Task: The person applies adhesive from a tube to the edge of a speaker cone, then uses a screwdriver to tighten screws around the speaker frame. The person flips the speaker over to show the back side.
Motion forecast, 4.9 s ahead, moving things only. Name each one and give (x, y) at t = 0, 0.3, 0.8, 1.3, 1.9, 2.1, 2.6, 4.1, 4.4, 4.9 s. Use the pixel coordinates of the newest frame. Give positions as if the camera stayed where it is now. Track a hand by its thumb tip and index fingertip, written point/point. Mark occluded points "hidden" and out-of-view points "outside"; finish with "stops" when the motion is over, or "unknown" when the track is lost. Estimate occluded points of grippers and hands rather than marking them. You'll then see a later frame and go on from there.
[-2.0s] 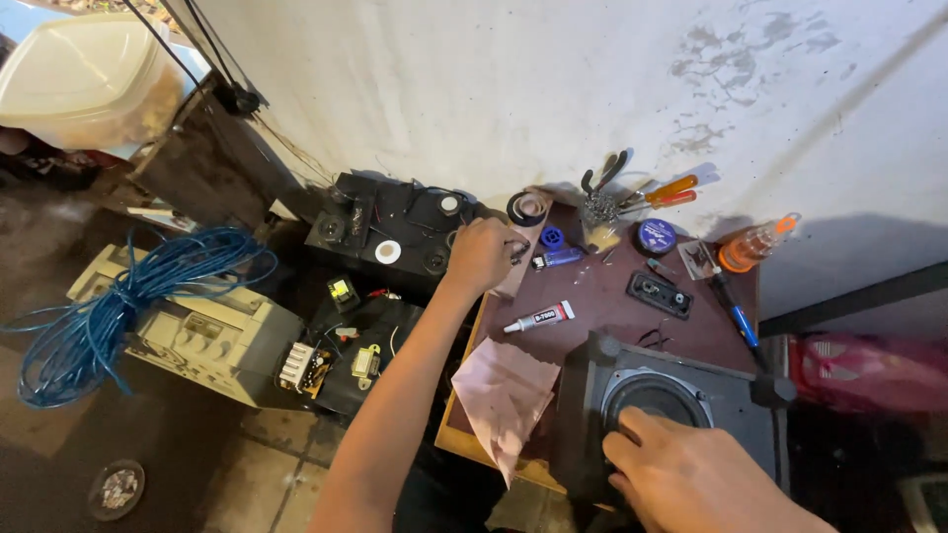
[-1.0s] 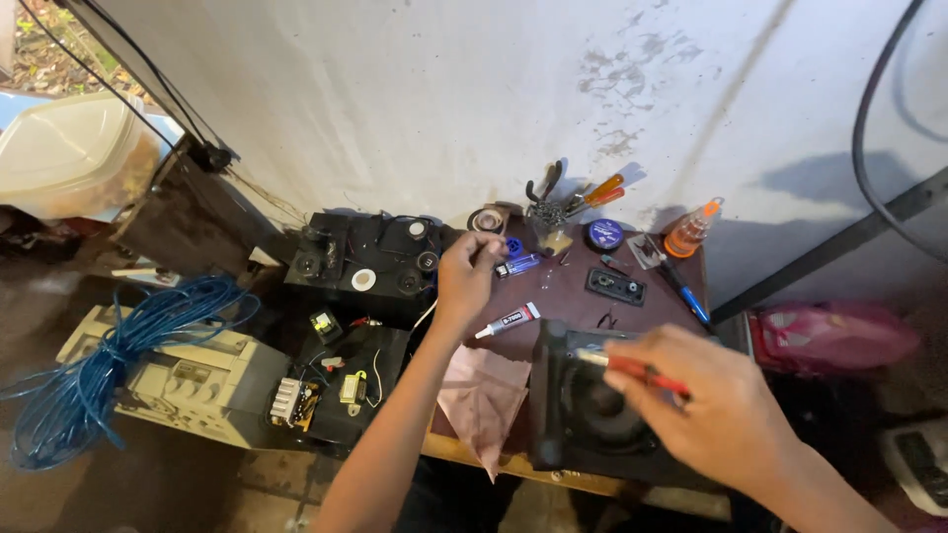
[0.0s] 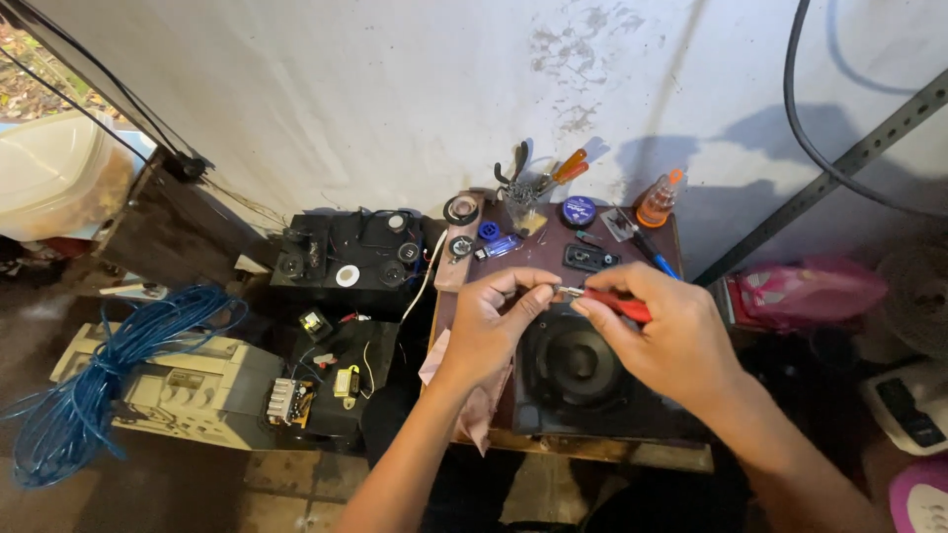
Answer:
red-handled screwdriver: (607, 302) (614, 292) (572, 295) (567, 299) (568, 298) (566, 298) (564, 302) hidden (540, 298) (559, 301)
left hand: (551, 283)/(555, 278) (557, 311)/(564, 302) (529, 324)/(535, 319) (516, 330)/(530, 325) (512, 320)/(541, 315) (512, 321)/(543, 316) (519, 318)/(540, 318) (561, 313)/(557, 313) (546, 307)/(552, 316) (452, 253)/(458, 246)
right hand: (588, 302)/(593, 282) (594, 298)/(596, 282) (557, 306)/(560, 289) (550, 313)/(557, 295) (555, 314)/(559, 302) (554, 316)/(558, 304) (552, 321)/(557, 307) (544, 300)/(571, 296) (545, 304)/(528, 288) (533, 298)/(561, 303)

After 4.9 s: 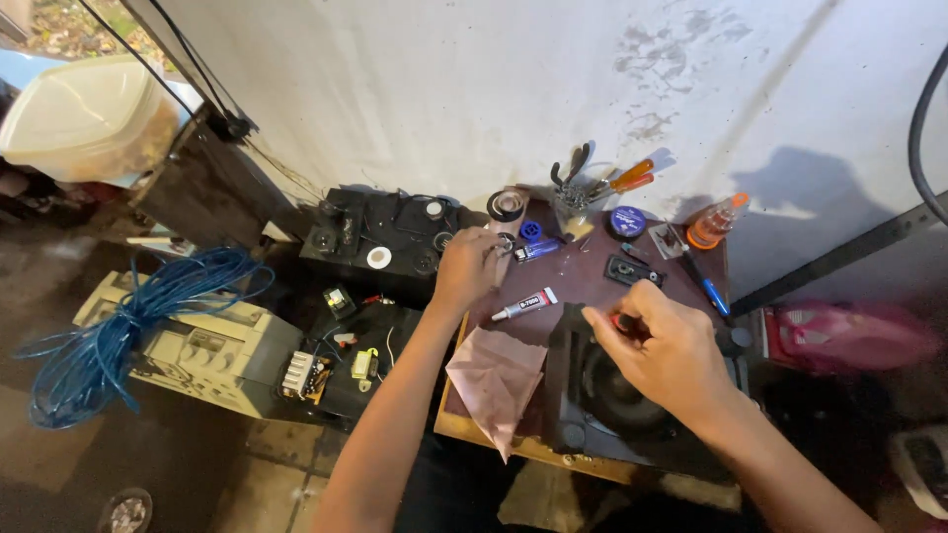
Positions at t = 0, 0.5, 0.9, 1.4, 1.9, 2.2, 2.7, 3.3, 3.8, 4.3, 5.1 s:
red-handled screwdriver: (621, 321) (611, 324) (603, 326) (612, 322) (616, 322) (631, 319) (699, 314) (753, 402) (760, 405) (777, 409) (722, 411)
small metal screw: hidden hidden hidden hidden hidden hidden hidden (644, 375) (655, 381) (701, 413) hidden
left hand: (496, 251)/(503, 245) (506, 250)/(503, 248) (508, 248)/(502, 247) (502, 249)/(498, 242) (503, 247)/(502, 241) (506, 243)/(501, 241) (508, 244)/(505, 228) (643, 380)/(635, 358) (662, 389)/(654, 369) (693, 417)/(701, 404) (647, 430)/(659, 425)
right hand: (592, 314)/(623, 324) (573, 325)/(583, 306) (581, 339)/(600, 320) (586, 335)/(608, 321) (591, 334)/(609, 317) (603, 329)/(620, 313) (685, 303)/(691, 294) (760, 404)/(764, 389) (768, 404)/(769, 388) (746, 408)/(775, 374) (697, 421)/(701, 390)

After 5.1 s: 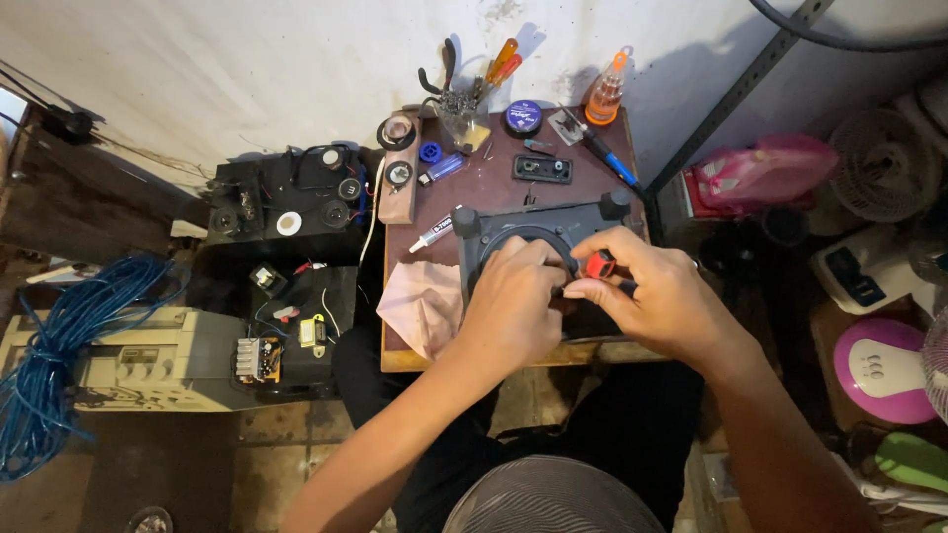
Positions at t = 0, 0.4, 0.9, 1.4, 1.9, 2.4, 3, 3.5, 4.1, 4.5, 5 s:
red-handled screwdriver: (597, 268) (596, 276) (586, 279) (585, 272) (585, 274) (577, 278) (584, 272) hidden hidden hidden hidden
left hand: (547, 307)/(557, 299) (561, 306)/(562, 292) (580, 298)/(576, 296) (588, 303)/(591, 297) (576, 289)/(596, 281) (576, 297)/(578, 296) (563, 280)/(591, 281) (485, 263)/(449, 187) (475, 267)/(450, 193) stops
right hand: (577, 284)/(577, 255) (574, 295)/(580, 277) (589, 294)/(566, 260) (577, 290)/(577, 262) (568, 295)/(563, 272) (564, 296)/(571, 278) (574, 286)/(582, 269) (585, 306)/(599, 306) (568, 304)/(608, 303) (571, 298)/(601, 298) (569, 302)/(591, 299)

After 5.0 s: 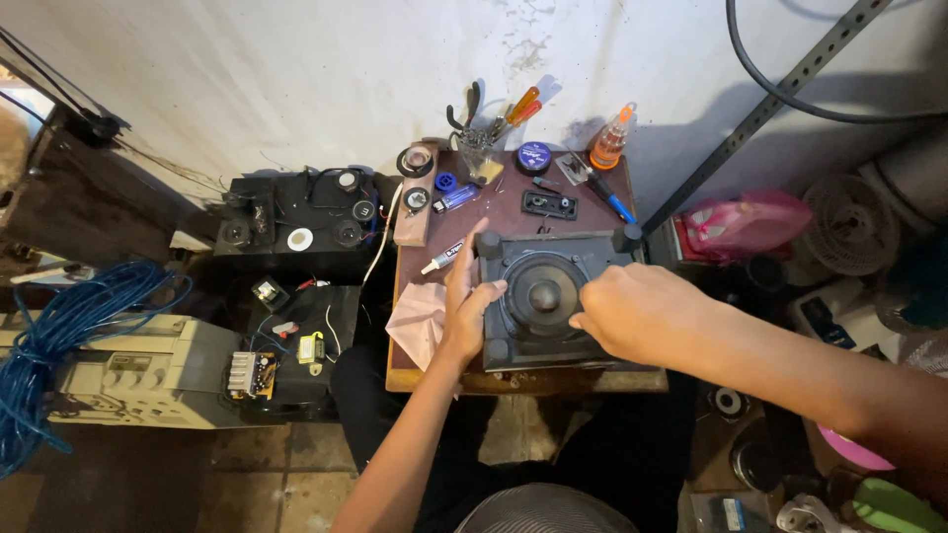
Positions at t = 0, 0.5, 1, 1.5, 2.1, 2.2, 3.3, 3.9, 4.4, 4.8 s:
red-handled screwdriver: hidden hidden (549, 256) (522, 257) hidden hidden hidden hidden hidden hidden
right hand: (587, 323)/(606, 322) (596, 334)/(601, 316) (552, 271)/(562, 262) (525, 264)/(528, 258) (499, 255)/(516, 266) (507, 253)/(523, 263) (503, 247)/(524, 242) (514, 269)/(515, 240) (517, 268)/(522, 250) (506, 258)/(528, 256)

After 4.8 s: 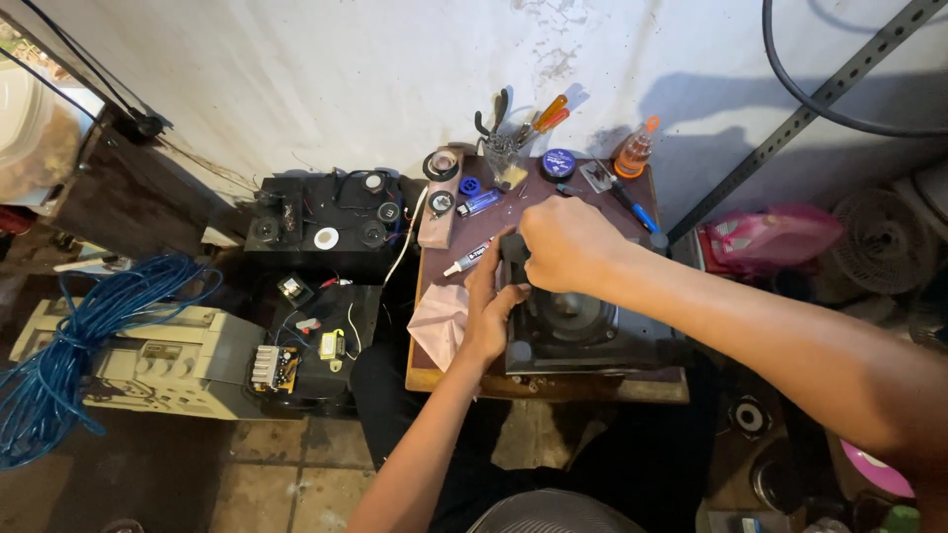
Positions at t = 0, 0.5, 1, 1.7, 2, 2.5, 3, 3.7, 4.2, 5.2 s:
red-handled screwdriver: hidden (544, 266) (552, 319) hidden hidden hidden (612, 240) (617, 252) hidden hidden
right hand: (529, 262)/(551, 261) (545, 286)/(548, 271) (551, 336)/(551, 323) (537, 348)/(539, 317) (540, 335)/(547, 323) (531, 336)/(550, 326) (603, 257)/(604, 250) (617, 260)/(621, 256) (607, 259)/(622, 260) (610, 265)/(614, 253)

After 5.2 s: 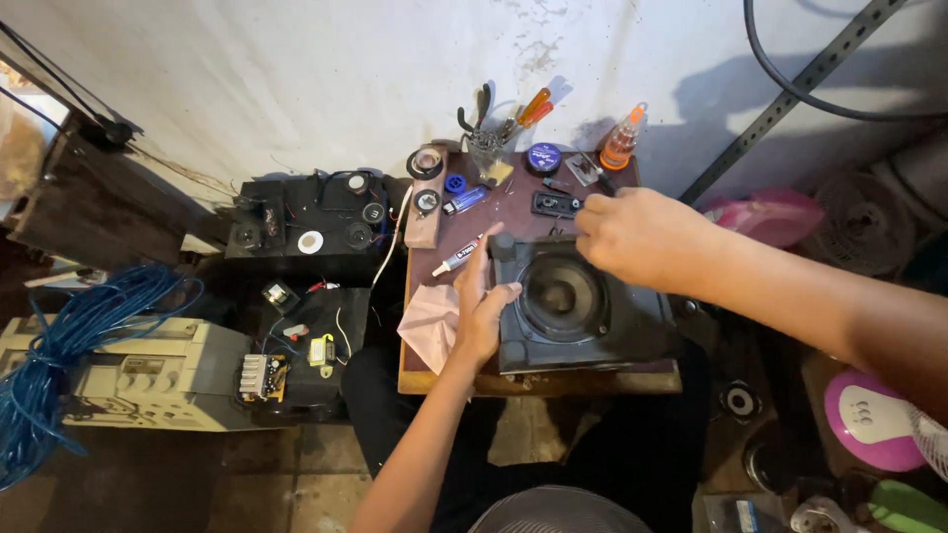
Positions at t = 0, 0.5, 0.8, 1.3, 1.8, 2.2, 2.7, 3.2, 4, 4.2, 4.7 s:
red-handled screwdriver: hidden hidden hidden hidden hidden hidden hidden hidden (559, 294) (547, 304) (543, 307)
right hand: (601, 259)/(604, 247) (601, 255)/(605, 242) (608, 247)/(617, 253) (604, 255)/(606, 253) (617, 261)/(606, 249) (594, 264)/(593, 245) (573, 206)/(617, 245) (588, 191)/(614, 243) (515, 288)/(537, 320) (510, 296)/(530, 323) (506, 316)/(523, 319)

